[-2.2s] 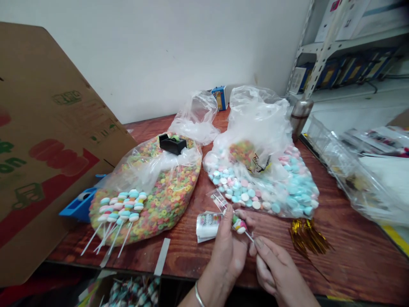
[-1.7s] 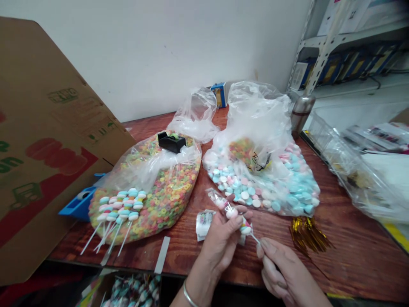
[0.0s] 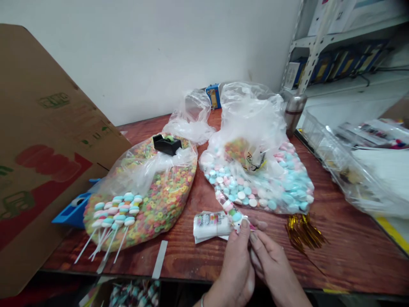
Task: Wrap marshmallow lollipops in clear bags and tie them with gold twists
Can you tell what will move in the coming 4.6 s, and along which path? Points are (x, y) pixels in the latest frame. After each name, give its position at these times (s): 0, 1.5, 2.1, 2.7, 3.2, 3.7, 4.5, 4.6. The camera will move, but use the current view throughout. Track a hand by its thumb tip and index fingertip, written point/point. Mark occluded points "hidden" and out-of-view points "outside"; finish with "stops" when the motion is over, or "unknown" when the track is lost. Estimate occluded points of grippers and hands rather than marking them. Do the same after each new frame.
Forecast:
marshmallow lollipop: (233, 212) (247, 211) (258, 215) (240, 199) (248, 209) (253, 211) (248, 207) (248, 207)
clear printed candy bag: (231, 211) (247, 209) (260, 213) (240, 197) (248, 207) (255, 210) (249, 205) (249, 205)
gold twist tie: hidden (303, 247) (248, 228) (242, 221) (241, 220) (244, 221) (240, 223) (240, 223)
left hand: (242, 219)/(254, 223) (249, 225)/(249, 220) (241, 234)/(248, 223) (243, 221)/(242, 221) (242, 223)/(243, 223) (236, 231)/(248, 219) (236, 229)/(240, 212) (235, 228)/(240, 212)
right hand: (248, 235)/(243, 239) (311, 261)/(309, 271) (251, 236)/(250, 243) (248, 225)/(248, 215) (246, 224)/(247, 233) (250, 222)/(247, 229) (243, 226)/(247, 236) (244, 225)/(247, 236)

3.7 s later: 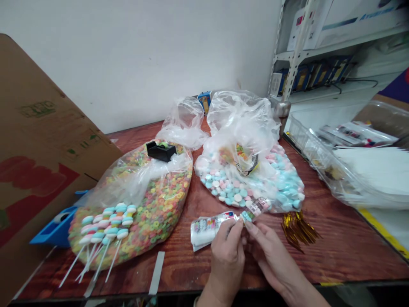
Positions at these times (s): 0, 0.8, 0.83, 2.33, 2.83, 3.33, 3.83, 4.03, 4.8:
marshmallow lollipop: (251, 212) (246, 209) (246, 209) hidden outside hidden hidden hidden hidden
clear printed candy bag: (253, 211) (247, 206) (247, 207) hidden outside hidden hidden hidden hidden
clear printed candy bag: hidden hidden hidden (224, 230) (224, 230) (220, 232) (226, 224) (229, 200) (221, 223)
left hand: (236, 234)/(247, 220) (235, 232)/(239, 214) (235, 231)/(239, 214) unknown

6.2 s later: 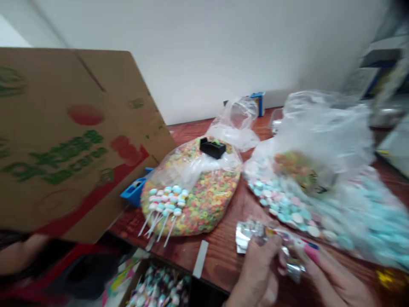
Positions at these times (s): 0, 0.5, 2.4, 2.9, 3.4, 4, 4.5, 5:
marshmallow lollipop: (171, 204) (171, 204) (309, 271) (286, 261) (285, 255) (281, 253) (285, 250) (289, 246)
clear printed candy bag: (281, 239) (203, 236) (265, 233) (261, 227) (262, 228) (263, 227) (265, 226) (277, 232)
left hand: (275, 235)/(275, 238) (186, 240)/(189, 241) (266, 219)/(263, 215) (272, 217)/(273, 219) (267, 215)/(277, 221) (268, 215)/(280, 226) (272, 218)/(278, 221) (281, 223)/(286, 222)
right hand: (299, 261)/(286, 243) (225, 243)/(221, 233) unknown

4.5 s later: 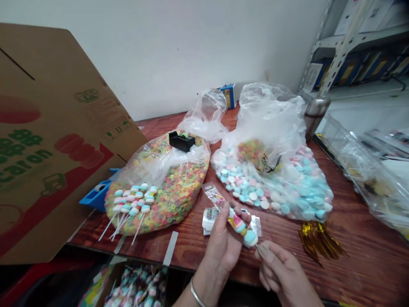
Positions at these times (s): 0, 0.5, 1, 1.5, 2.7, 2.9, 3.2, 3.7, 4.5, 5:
marshmallow lollipop: (242, 229) (245, 224) (246, 219) (245, 208) (257, 207) (257, 206) (258, 205) (259, 205) (261, 205) (287, 210)
clear printed candy bag: (228, 211) (237, 215) (242, 216) (244, 206) (256, 204) (256, 203) (257, 202) (259, 203) (260, 203) (290, 209)
gold twist tie: hidden hidden hidden hidden hidden hidden hidden hidden (349, 219) (278, 217)
left hand: (227, 203)/(232, 205) (234, 206)/(239, 205) (250, 217)/(257, 219) (253, 221)/(258, 217) (267, 225)/(266, 222) (266, 222)/(265, 219) (267, 222)/(263, 216) (268, 223)/(263, 218) (268, 223)/(264, 220) (270, 216)/(280, 217)
right hand: (261, 246)/(260, 262) (260, 249)/(254, 253) (257, 241)/(249, 232) (259, 228)/(255, 231) (321, 239)/(312, 241) (353, 244)/(346, 244) (357, 243)/(350, 246) (361, 243)/(350, 235) (364, 227)/(354, 225) (288, 231)/(284, 239)

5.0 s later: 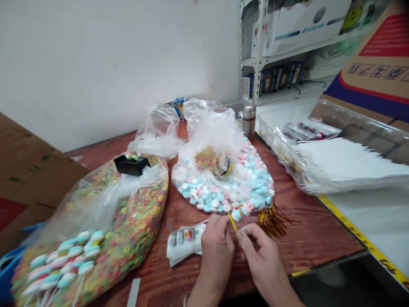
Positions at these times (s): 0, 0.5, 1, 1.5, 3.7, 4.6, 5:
marshmallow lollipop: (242, 212) (233, 211) (217, 203) (214, 206) hidden hidden hidden
clear printed candy bag: (243, 211) (235, 209) (217, 199) (215, 203) hidden hidden hidden
gold twist tie: (233, 223) (225, 219) (215, 221) (209, 226) hidden hidden hidden
clear printed candy bag: hidden hidden hidden hidden (193, 242) (199, 238) (184, 232)
left hand: (228, 224)/(237, 221) (224, 233)/(226, 216) (217, 218)/(218, 220) (204, 231)/(211, 224) outside (196, 249)/(185, 230) (179, 245)/(186, 235)
right hand: (242, 234)/(241, 243) (229, 226)/(232, 239) (223, 223)/(222, 222) (215, 232)/(214, 239) (204, 229)/(205, 233) (206, 224)/(202, 221) (204, 241)/(193, 231)

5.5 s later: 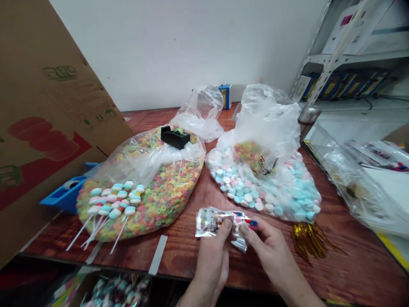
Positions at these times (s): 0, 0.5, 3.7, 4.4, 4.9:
marshmallow lollipop: (135, 200) (135, 200) (229, 238) (231, 236) (233, 232)
clear printed candy bag: (227, 220) (226, 222) (211, 219) (215, 213) (219, 214)
left hand: (230, 222)/(226, 217) (216, 215)/(216, 221) (212, 204)/(214, 206) (216, 207)/(229, 213) (218, 200)/(223, 204)
right hand: (243, 228)/(236, 223) (256, 242)/(246, 223) unknown

